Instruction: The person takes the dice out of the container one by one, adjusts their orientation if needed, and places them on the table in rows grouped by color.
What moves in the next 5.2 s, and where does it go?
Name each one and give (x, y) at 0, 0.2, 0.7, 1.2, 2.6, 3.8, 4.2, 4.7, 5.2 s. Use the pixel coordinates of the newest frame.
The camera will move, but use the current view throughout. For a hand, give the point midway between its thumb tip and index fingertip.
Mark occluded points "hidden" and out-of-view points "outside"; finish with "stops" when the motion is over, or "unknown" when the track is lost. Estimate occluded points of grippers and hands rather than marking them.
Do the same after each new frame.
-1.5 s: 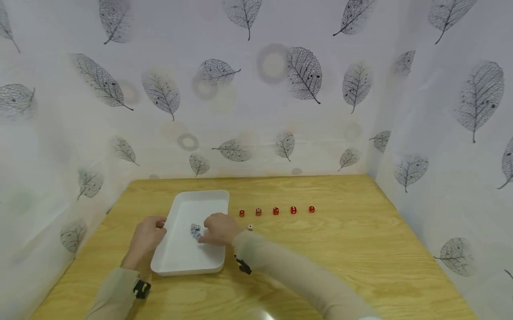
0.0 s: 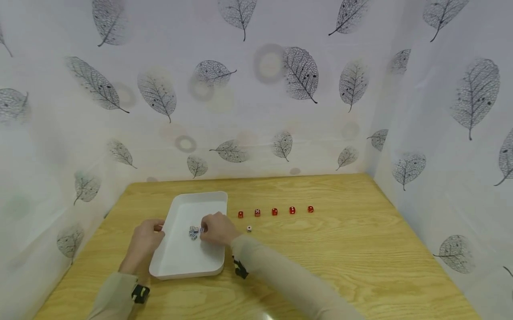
small white die: (202, 231) (203, 228) (213, 221) (232, 218) (268, 219) (266, 227) stops
right hand: (202, 234) (203, 232) (211, 225) (230, 222) (267, 222) (264, 230) stops

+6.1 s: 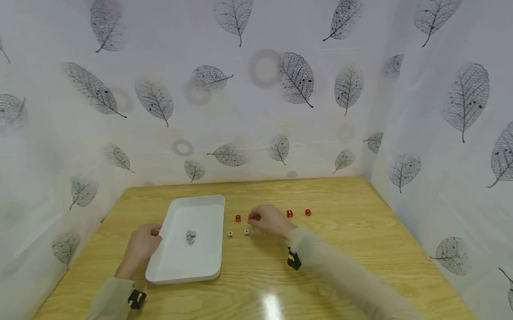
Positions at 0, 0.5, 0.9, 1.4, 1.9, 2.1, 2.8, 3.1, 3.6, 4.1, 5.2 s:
small white die: (194, 235) (194, 235) (194, 235) (194, 235) (194, 235) (194, 235) (194, 235) (193, 235) (195, 231) (200, 227) (221, 218)
right hand: (248, 223) (227, 225) (214, 226) (202, 230) (199, 232) (198, 233) (194, 235) (191, 237) (194, 234) (199, 231) (221, 222)

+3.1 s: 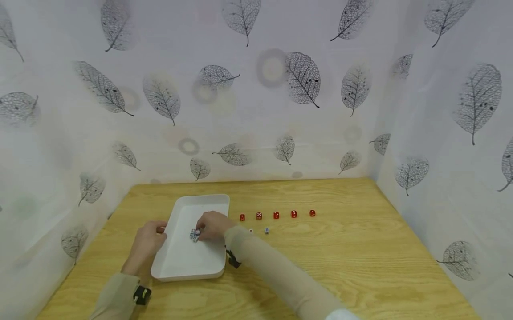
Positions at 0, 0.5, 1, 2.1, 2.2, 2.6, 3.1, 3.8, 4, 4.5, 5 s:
small white die: (198, 233) (200, 229) (204, 225) (226, 217) (228, 217) (234, 217) (246, 218) (267, 218) (274, 219) (283, 224) (284, 229)
right hand: (196, 236) (199, 232) (203, 229) (225, 221) (227, 221) (234, 221) (246, 222) (266, 221) (272, 221) (281, 227) (283, 231)

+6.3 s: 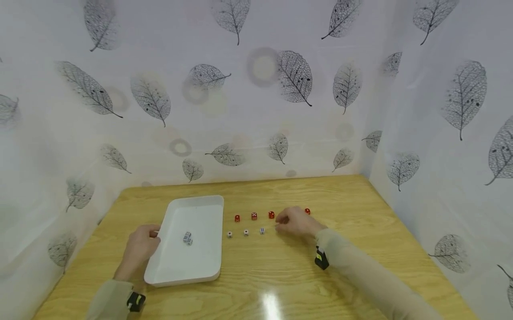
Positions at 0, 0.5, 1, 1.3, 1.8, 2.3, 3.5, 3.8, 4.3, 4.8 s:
small white die: (189, 242) (189, 242) (189, 242) (189, 242) (189, 242) (189, 242) (188, 239) (189, 238) (196, 235) (207, 225)
right hand: (275, 227) (259, 223) (237, 223) (228, 224) (213, 224) (197, 235) (189, 243) (190, 242) (195, 237) (204, 229)

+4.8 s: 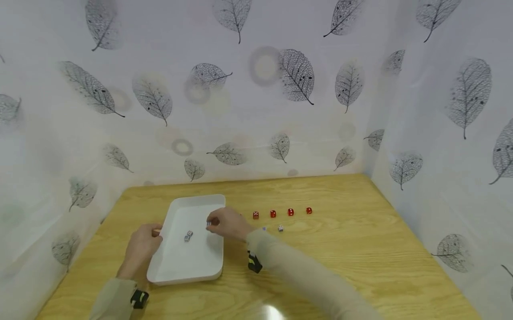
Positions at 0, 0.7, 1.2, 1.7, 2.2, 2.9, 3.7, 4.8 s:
small white die: (209, 224) (236, 220) (255, 216) (273, 215) (289, 219) (296, 225) (297, 225) hidden
right hand: (205, 228) (233, 224) (252, 219) (270, 218) (287, 221) (295, 228) (294, 227) (273, 217)

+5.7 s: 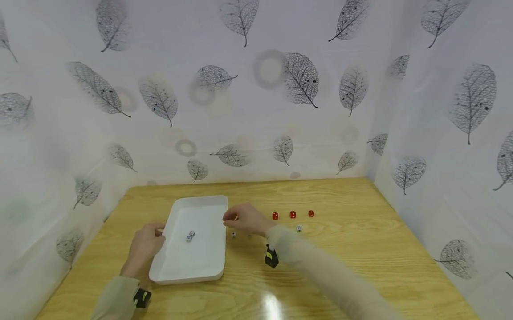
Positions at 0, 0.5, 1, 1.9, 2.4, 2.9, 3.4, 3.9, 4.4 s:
small white die: (192, 234) (192, 234) (192, 234) (192, 234) (194, 236) (196, 233) (200, 231) (208, 224) (221, 221)
right hand: (223, 223) (211, 224) (201, 230) (190, 238) (194, 240) (195, 237) (199, 234) (208, 227) (220, 224)

